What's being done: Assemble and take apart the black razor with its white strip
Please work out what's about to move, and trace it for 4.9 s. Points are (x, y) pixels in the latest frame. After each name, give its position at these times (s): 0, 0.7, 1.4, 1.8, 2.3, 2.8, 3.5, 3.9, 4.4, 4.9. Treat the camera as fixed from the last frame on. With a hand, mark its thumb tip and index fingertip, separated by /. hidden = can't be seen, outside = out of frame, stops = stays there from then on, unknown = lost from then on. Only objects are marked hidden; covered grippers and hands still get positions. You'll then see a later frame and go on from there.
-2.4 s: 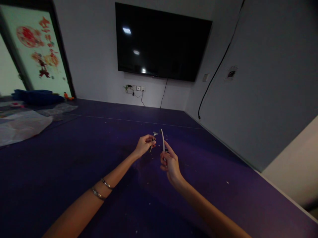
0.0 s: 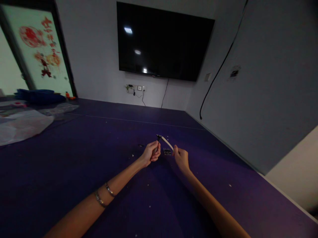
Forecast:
white strip-like toothbrush: (171, 146) (171, 145) (174, 144) (173, 137) (172, 140) (169, 141) (169, 146) (170, 143) (171, 147) (171, 142)
left hand: (159, 141)/(159, 147) (159, 141)/(159, 148) (158, 140)/(159, 146) (155, 139)/(157, 141) (157, 145)/(158, 143) stops
right hand: (175, 146)/(174, 156) (174, 145)/(172, 155) (176, 144)/(173, 154) (174, 141)/(171, 141) (176, 144)/(170, 138) (174, 146)/(167, 140) (173, 147)/(167, 142) (174, 147)/(168, 143) (174, 148)/(169, 144) (174, 146)/(169, 141)

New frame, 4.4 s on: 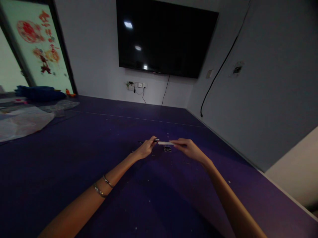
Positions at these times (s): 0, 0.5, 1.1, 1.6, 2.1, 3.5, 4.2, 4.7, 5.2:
white strip-like toothbrush: (171, 143) (171, 139) (166, 148) (161, 152) (161, 149) (156, 151) (155, 152) (158, 148) (157, 149)
right hand: (175, 144)/(169, 141) (174, 142)/(169, 138) (164, 142)/(162, 142) (159, 146)/(157, 151) (158, 144)/(157, 149) (155, 144)/(155, 150) (155, 144)/(154, 148) stops

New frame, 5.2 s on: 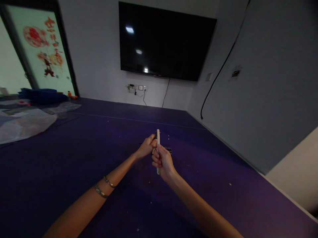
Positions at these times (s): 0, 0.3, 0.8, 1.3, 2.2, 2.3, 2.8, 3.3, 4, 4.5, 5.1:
black and silver razor handle: (155, 142) (155, 142) (154, 142) (153, 147) (154, 151) (154, 151) (155, 151) (154, 151) (154, 153) stops
white strip-like toothbrush: (158, 151) (161, 149) (161, 150) (167, 142) (164, 142) (166, 141) stops
left hand: (156, 141)/(156, 142) (157, 140)/(157, 141) (157, 140)/(157, 140) (156, 143)/(156, 143) (156, 148)/(157, 149) (157, 149)/(157, 150) stops
right hand: (157, 146)/(155, 149) (159, 144)/(158, 148) (160, 144)/(158, 148) (166, 138)/(165, 139) (164, 140)/(164, 142) (165, 140)/(164, 142) stops

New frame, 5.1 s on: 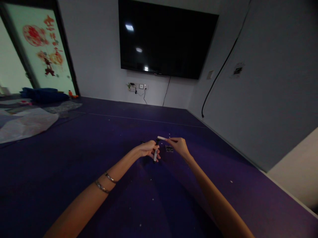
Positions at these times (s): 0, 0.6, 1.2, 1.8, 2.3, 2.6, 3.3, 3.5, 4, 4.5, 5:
black and silver razor handle: (156, 151) (157, 147) (156, 141) (156, 142) (156, 144) (156, 144) (156, 144) (156, 144) (159, 147) stops
white strip-like toothbrush: (168, 140) (173, 138) (167, 158) (163, 159) stops
razor blade cartridge: hidden hidden hidden hidden hidden (168, 148) (168, 140) (169, 140) (167, 138) (163, 137) (162, 136)
left hand: (160, 148)/(158, 148) (162, 144)/(160, 145) (160, 138)/(159, 139) (160, 139)/(159, 140) (161, 141)/(160, 142) (161, 142)/(160, 142) (160, 141)/(160, 141) (160, 140)/(160, 141) (164, 147)/(160, 143) (165, 149)/(161, 146) (163, 148)/(160, 146)
right hand: (166, 140)/(166, 141) (172, 140)/(171, 140) (167, 151)/(168, 152) (163, 151)/(166, 153) (171, 147)/(169, 147) (170, 148)/(168, 147) (172, 142)/(168, 141) (172, 143)/(168, 141) (170, 141)/(167, 138) (167, 138)/(163, 137) (167, 139)/(162, 137)

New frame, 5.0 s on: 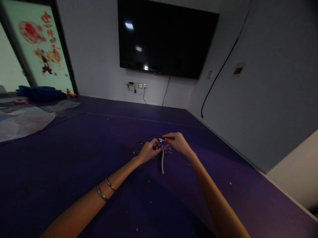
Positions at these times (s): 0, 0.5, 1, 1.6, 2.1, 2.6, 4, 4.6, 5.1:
black and silver razor handle: (158, 148) (157, 148) (157, 147) (157, 147) (157, 148) (156, 148) (154, 140) (155, 144) (157, 153)
razor blade cartridge: (160, 137) (160, 138) (160, 137) (159, 137) (159, 137) (159, 136) (157, 128) (156, 134) (159, 145)
left hand: (162, 149)/(159, 147) (162, 148)/(158, 146) (162, 148)/(158, 146) (162, 148)/(158, 147) (162, 148)/(157, 147) (162, 148)/(158, 147) (156, 134)/(158, 135) (155, 137)/(155, 138) (143, 137)/(145, 136)
right hand: (166, 139)/(161, 137) (165, 140)/(160, 138) (164, 139)/(160, 137) (163, 140)/(160, 138) (163, 140)/(160, 138) (163, 139)/(160, 138) (163, 140)/(161, 143) (154, 146)/(156, 153) (154, 154)/(158, 155)

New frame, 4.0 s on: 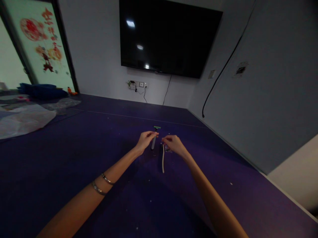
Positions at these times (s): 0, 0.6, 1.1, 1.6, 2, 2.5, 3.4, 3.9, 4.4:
black and silver razor handle: (155, 139) (155, 144) (157, 152) (157, 155) stops
razor blade cartridge: (157, 128) (157, 134) (159, 144) (159, 146) (159, 146) (159, 146) hidden hidden hidden
razor blade cartridge: (142, 142) (142, 142) (142, 142) (142, 142) (142, 141) (143, 142) (160, 141) (168, 146) (169, 148)
left hand: (157, 133)/(158, 134) (155, 137)/(156, 138) (144, 136)/(146, 135) (141, 138)/(144, 136) (139, 143)/(141, 142) (140, 142)/(140, 142) (158, 143)/(159, 141) (167, 152)/(166, 144) (167, 151)/(169, 145)
right hand: (163, 139)/(161, 142) (155, 145)/(156, 153) (154, 154)/(158, 154) (166, 142)/(167, 148) (171, 140)/(171, 145) (170, 140)/(170, 144) (164, 142)/(163, 142) (173, 146)/(172, 146) (172, 148)/(170, 148)

